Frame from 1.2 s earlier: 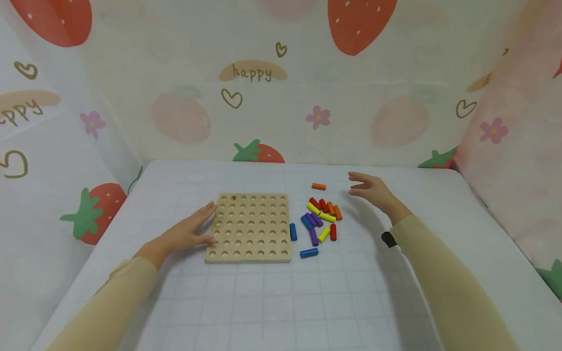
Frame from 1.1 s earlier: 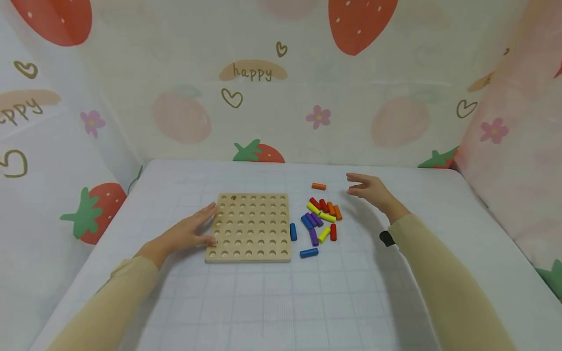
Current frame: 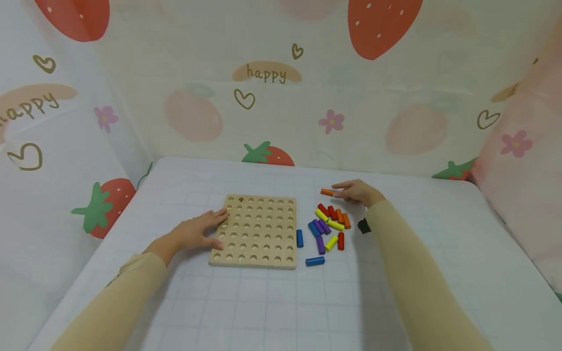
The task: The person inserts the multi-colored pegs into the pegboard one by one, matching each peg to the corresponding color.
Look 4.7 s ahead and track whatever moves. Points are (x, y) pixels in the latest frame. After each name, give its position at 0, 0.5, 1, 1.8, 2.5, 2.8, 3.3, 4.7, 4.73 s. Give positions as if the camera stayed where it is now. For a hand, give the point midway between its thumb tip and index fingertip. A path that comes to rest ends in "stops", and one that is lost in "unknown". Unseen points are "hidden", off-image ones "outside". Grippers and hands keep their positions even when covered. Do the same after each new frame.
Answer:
orange peg: (328, 192) (327, 192) (330, 191) (332, 185) (323, 178) (320, 179) (312, 181) (295, 194) (295, 194)
right hand: (326, 190) (324, 193) (328, 192) (329, 182) (323, 175) (318, 174) (311, 176) (293, 188) (293, 188)

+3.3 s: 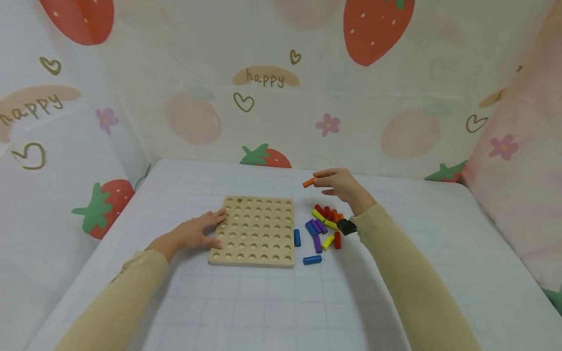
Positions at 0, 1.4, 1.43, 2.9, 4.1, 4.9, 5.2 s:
orange peg: (309, 182) (292, 195) (292, 195) (288, 199) stops
right hand: (309, 178) (291, 189) (290, 189) (289, 187) (319, 189) (334, 203) (335, 208)

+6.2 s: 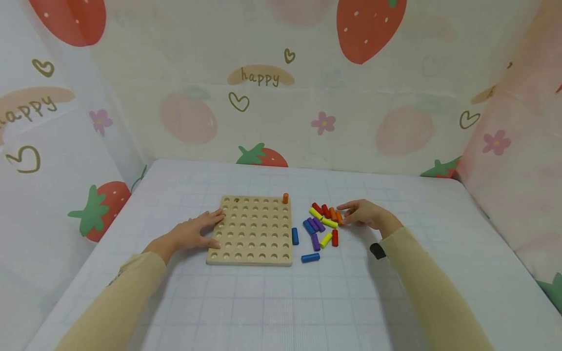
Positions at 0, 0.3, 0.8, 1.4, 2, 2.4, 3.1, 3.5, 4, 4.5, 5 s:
orange peg: (339, 218) (339, 218) (340, 217) (339, 215) (336, 204) (327, 199) (316, 196) (309, 194) (300, 191) (290, 192) (287, 188)
right hand: (331, 213) (330, 214) (332, 215) (331, 211) (326, 200) (319, 197) (309, 192) (304, 188) (296, 185) (290, 184) (285, 184)

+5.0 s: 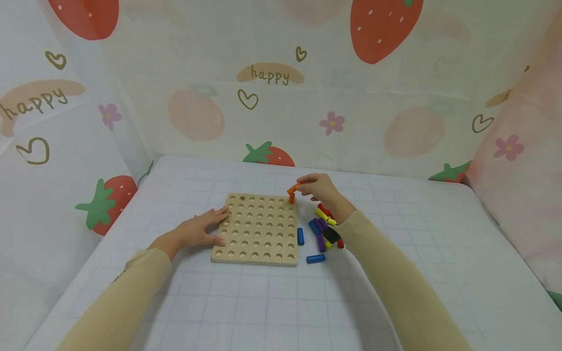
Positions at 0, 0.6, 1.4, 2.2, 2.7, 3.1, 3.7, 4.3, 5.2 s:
orange peg: (293, 188) (287, 189) (283, 195) stops
right hand: (292, 183) (286, 184) (281, 188) (277, 191) (288, 185) (308, 183) (324, 188) (331, 200) (332, 210)

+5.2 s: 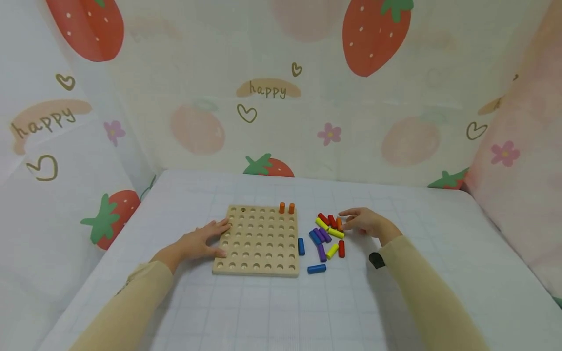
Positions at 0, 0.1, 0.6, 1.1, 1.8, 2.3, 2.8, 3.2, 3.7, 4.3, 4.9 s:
orange peg: (339, 224) (339, 224) (340, 224) (340, 222) (335, 210) (326, 203) (316, 200) (307, 197) (297, 195) (286, 196) (279, 197)
right hand: (332, 218) (332, 219) (331, 220) (331, 220) (326, 206) (319, 199) (311, 195) (303, 191) (294, 189) (284, 189) (278, 192)

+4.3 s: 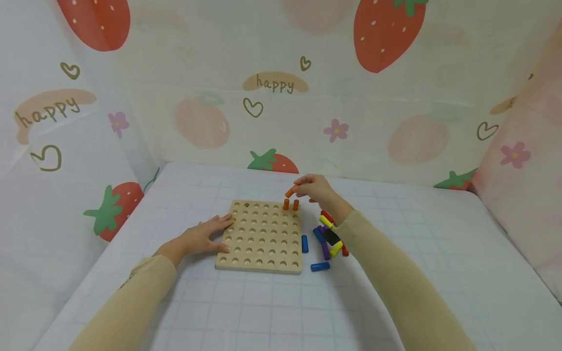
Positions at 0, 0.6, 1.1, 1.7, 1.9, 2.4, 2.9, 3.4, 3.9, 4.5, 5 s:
orange peg: (291, 192) (284, 194) (280, 197) (277, 202) stops
right hand: (289, 186) (283, 189) (277, 191) (274, 195) (274, 195) (276, 190) (294, 188) (313, 190) (326, 197) (330, 205) (328, 212)

